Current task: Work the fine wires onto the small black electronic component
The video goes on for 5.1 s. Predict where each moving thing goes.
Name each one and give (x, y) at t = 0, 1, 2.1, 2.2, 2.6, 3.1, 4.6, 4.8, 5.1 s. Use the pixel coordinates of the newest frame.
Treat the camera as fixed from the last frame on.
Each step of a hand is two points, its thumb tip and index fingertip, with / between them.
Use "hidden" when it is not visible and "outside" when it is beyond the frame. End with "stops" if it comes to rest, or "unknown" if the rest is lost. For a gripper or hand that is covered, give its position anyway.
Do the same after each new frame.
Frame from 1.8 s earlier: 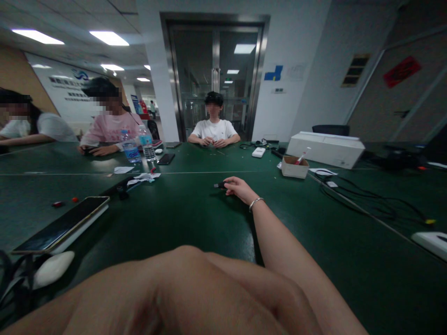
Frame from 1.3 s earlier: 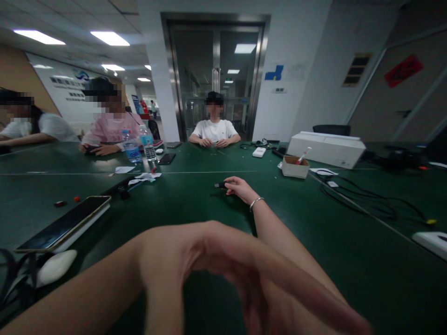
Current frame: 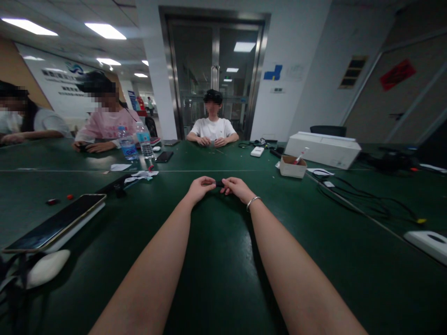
right hand: (222, 181)/(222, 184) (221, 180)/(222, 184) (222, 182)/(221, 180) (222, 183)/(222, 177) (221, 182)/(223, 176) (221, 184)/(221, 176) (221, 187)/(223, 173) (222, 182)/(222, 177) (223, 180)/(221, 179)

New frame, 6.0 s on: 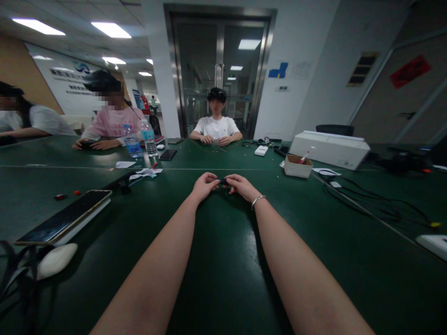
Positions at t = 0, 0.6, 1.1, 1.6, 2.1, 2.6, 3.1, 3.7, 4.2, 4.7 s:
left hand: (222, 181)/(217, 178) (222, 182)/(219, 179) (221, 181)/(219, 180) (220, 180)/(219, 181) (221, 180)/(218, 183) (220, 178)/(218, 185) (219, 177)/(218, 185) (218, 176)/(217, 186) stops

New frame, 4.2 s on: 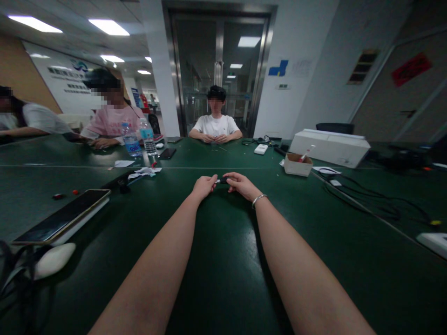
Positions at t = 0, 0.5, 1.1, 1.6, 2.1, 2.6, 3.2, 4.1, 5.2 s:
left hand: (217, 175)/(215, 187) (217, 175)/(215, 187) (222, 180)/(218, 180) (221, 178)/(219, 180) (220, 179)/(220, 177) (220, 179)/(220, 177) (219, 179)/(221, 178) (221, 180)/(220, 178) (222, 181)/(218, 181)

